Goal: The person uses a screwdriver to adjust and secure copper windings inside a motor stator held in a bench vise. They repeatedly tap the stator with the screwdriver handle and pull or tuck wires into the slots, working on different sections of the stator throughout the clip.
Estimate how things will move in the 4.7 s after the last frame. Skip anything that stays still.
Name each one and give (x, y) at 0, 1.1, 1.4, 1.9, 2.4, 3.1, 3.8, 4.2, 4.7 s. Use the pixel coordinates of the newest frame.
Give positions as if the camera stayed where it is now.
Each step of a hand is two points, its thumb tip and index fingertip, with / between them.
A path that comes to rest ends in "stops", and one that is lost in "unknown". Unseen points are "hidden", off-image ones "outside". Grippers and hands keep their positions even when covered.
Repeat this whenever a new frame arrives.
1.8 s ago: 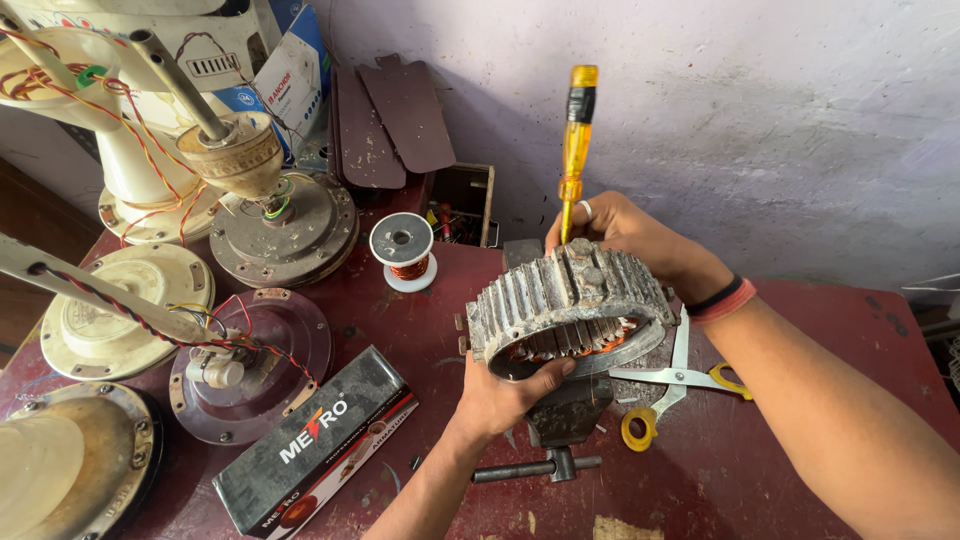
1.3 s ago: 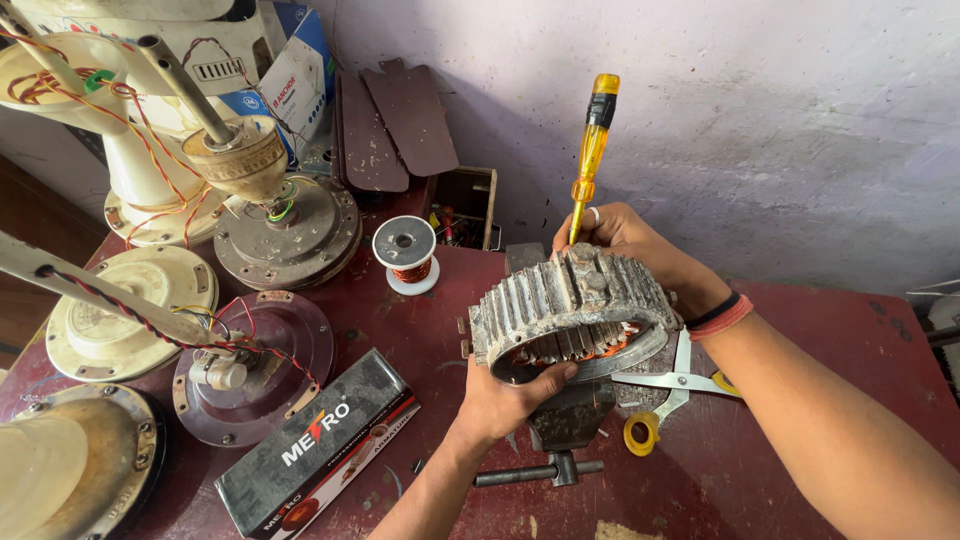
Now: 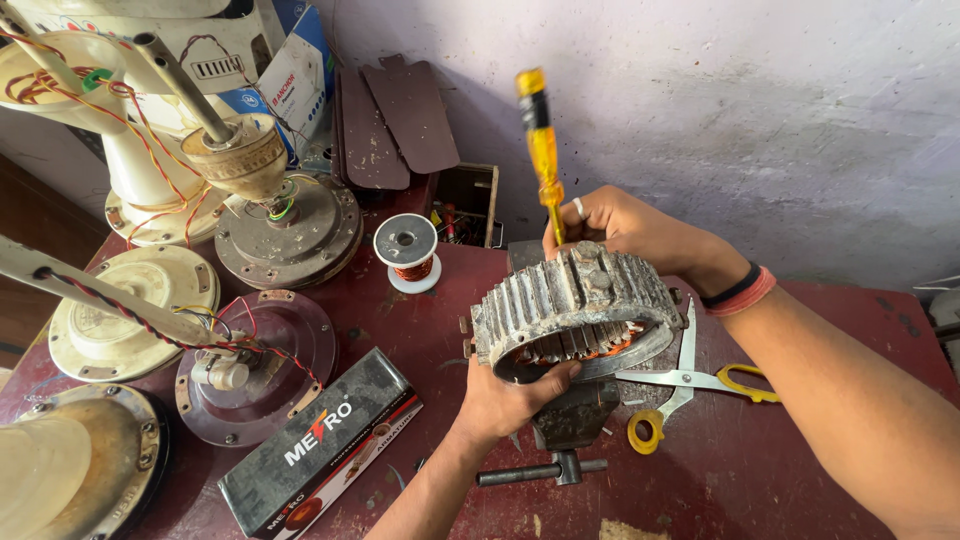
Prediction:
yellow-handled tester screwdriver: (550, 191) (513, 205) (521, 195) (520, 193) (539, 187) (727, 257) (721, 359) (689, 363) (685, 383)
left hand: (578, 372)/(565, 340) (577, 372)/(565, 338) (578, 373)/(565, 338) (577, 371)/(567, 338) (577, 369)/(564, 336) (580, 375)/(562, 332) (583, 377)/(561, 327) (571, 370)/(562, 332) (567, 380)/(552, 325)
right hand: (558, 268)/(557, 264) (535, 270)/(549, 275) (535, 262)/(549, 270) (535, 264)/(549, 270) (549, 241)/(548, 257) (700, 269)/(685, 271) (601, 369)/(601, 317) (593, 364)/(592, 314) (587, 371)/(584, 311)

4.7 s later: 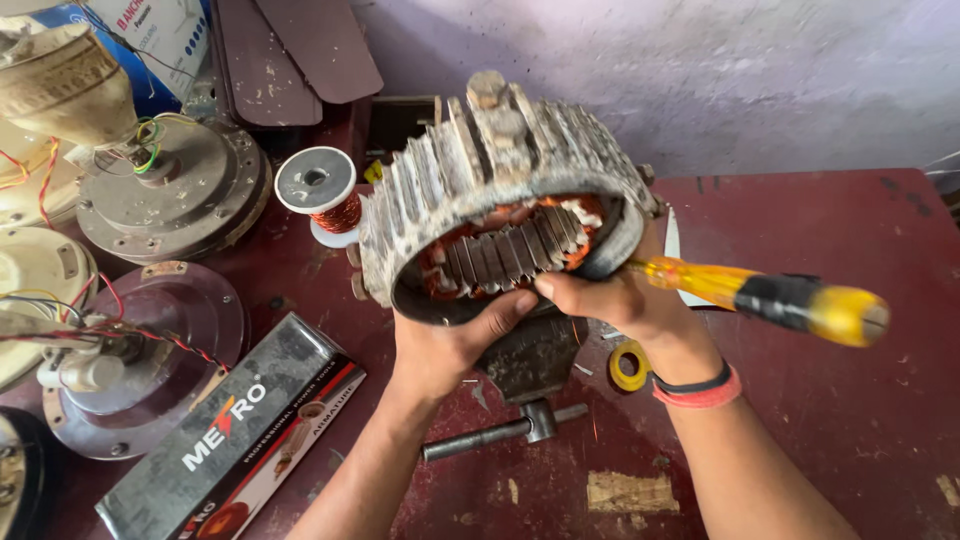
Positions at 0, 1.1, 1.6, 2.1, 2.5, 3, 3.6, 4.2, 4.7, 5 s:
yellow-handled tester screwdriver: (675, 274) (809, 359) hidden outside (574, 538) outside outside outside (638, 294) (618, 353)
left hand: (526, 301)/(499, 235) (533, 300)/(495, 256) (525, 300)/(492, 252) (527, 297)/(493, 253) (525, 296)/(490, 255) (524, 302)/(496, 250) (525, 298)/(468, 236) (528, 302)/(460, 226) (523, 301)/(465, 234) (524, 303)/(475, 239)
right hand: (548, 283)/(536, 210) (692, 194)/(670, 186) (803, 352)/(766, 340) (608, 319)/(602, 294) (516, 300)/(545, 280) (458, 317)/(490, 289) (615, 348)/(608, 324) (852, 252)/(816, 240) (634, 257)/(644, 262) (620, 254)/(629, 224)

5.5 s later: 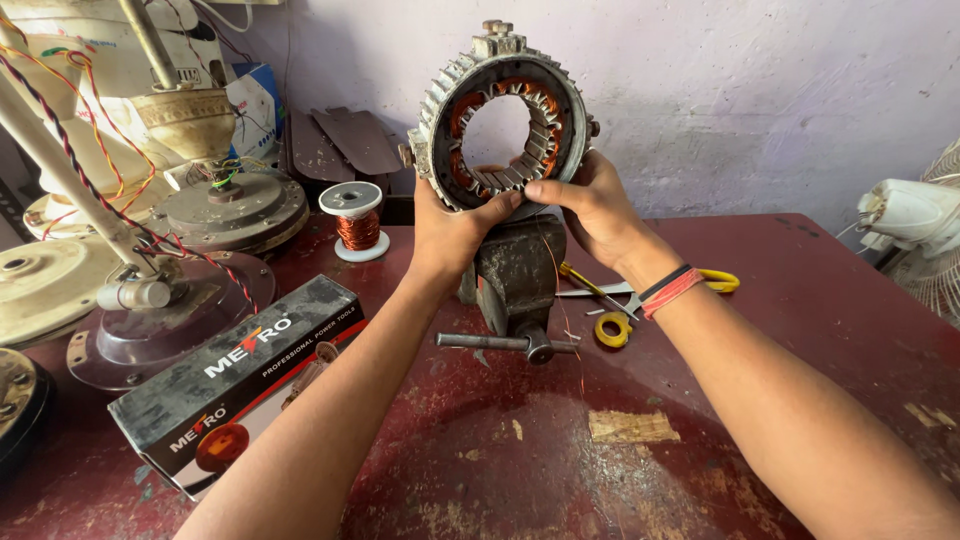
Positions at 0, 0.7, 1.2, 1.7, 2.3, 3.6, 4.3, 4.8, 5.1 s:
thin loose copper wire strand: (559, 288) (559, 288) (559, 288) (559, 288) (559, 286) hidden hidden (589, 319) (581, 320)
left hand: (518, 200)/(492, 165) (521, 199)/(505, 173) (521, 199)/(482, 160) (524, 201)/(507, 172) (519, 201)/(497, 173) (519, 200)/(497, 170) (517, 220)/(499, 195) (521, 168)/(497, 143) (528, 158)/(492, 133)
right hand: (533, 188)/(531, 154) (533, 189)/(522, 151) (540, 190)/(527, 133) (541, 193)/(530, 142) (559, 203)/(579, 204) (536, 347)/(617, 357) (562, 291)/(570, 300) (574, 260)/(601, 258) (568, 267)/(596, 260)

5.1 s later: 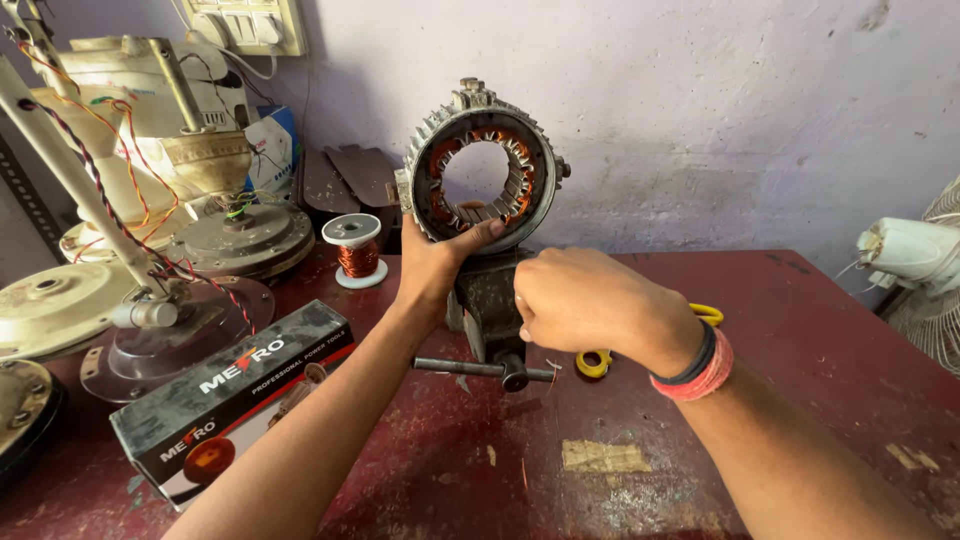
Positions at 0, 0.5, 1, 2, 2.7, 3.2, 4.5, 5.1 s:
thin loose copper wire strand: (549, 384) (527, 365) (504, 345) (499, 362) (511, 378) (503, 373) (532, 360) (617, 358)
left hand: (499, 227)/(469, 200) (504, 250)/(447, 199) (474, 237)/(448, 201) (490, 240)/(465, 214) (308, 178)/(429, 183) (344, 143)/(450, 165) (343, 146)/(463, 160) (356, 152)/(460, 165)
right hand: (534, 333)/(561, 328) (502, 301)/(508, 308) (495, 204)/(505, 204) (497, 219)/(486, 210) (515, 218)/(501, 221) (498, 221)/(493, 221) (496, 181)/(519, 205) (586, 249)/(620, 257)

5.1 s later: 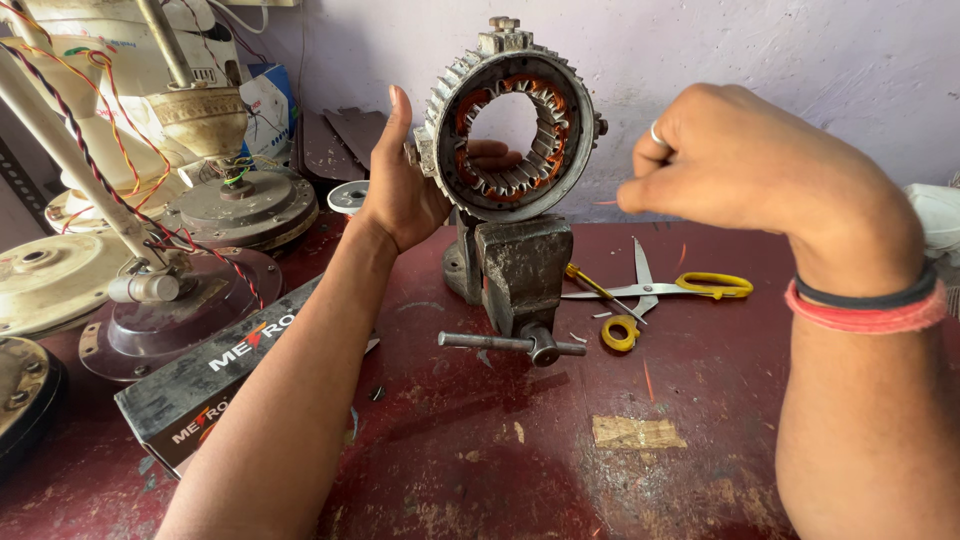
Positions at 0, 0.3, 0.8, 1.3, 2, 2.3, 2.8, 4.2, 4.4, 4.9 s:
thin loose copper wire strand: (667, 307) (634, 333) (610, 348) (583, 336) (565, 345) (559, 338) (556, 322) (556, 315) (560, 336) (565, 340)
left hand: (383, 94)/(488, 116) (349, 19)/(386, 58) (545, 228)/(542, 187) (536, 193)/(526, 201) (534, 172)/(514, 170) outside/(361, 40) (390, 90)/(485, 122) (420, 97)/(490, 99) stops
right hand: (632, 197)/(667, 205) (604, 221)/(645, 221) (586, 215)/(617, 214) (559, 199)/(576, 200) (557, 159)/(535, 151) (542, 162)/(527, 161) (525, 145)/(512, 139) (540, 216)/(531, 229) (561, 343)/(536, 376) (558, 318)/(509, 378)

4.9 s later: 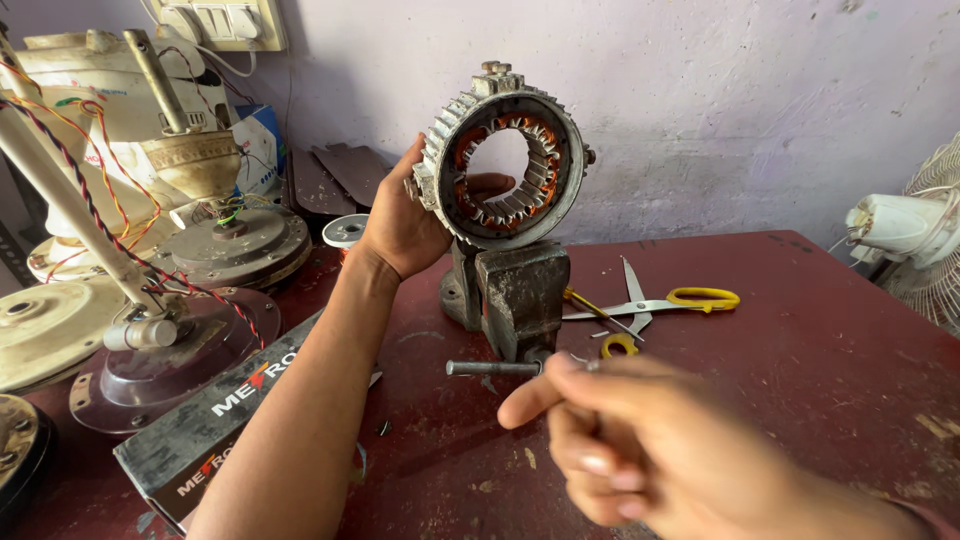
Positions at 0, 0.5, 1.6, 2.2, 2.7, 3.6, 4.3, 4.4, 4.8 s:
thin loose copper wire strand: (582, 360) (626, 322) (625, 288) (584, 297) (580, 328) (578, 330) (600, 295) (611, 288) (571, 336)
left hand: (419, 134)/(481, 137) (418, 138)/(482, 142) (409, 138)/(483, 159) (387, 129)/(479, 146) (396, 131)/(484, 146) (410, 138)/(486, 158) (421, 151)/(473, 162) (432, 158)/(475, 165) (441, 163)/(484, 172)
right hand: (573, 339)/(530, 401) (591, 174)/(571, 232) (619, 122)/(618, 157) (544, 226)/(548, 218) (522, 234)/(525, 228) (530, 236)/(536, 241) (591, 182)/(582, 186) (604, 176)/(584, 174) (520, 233)/(539, 248)

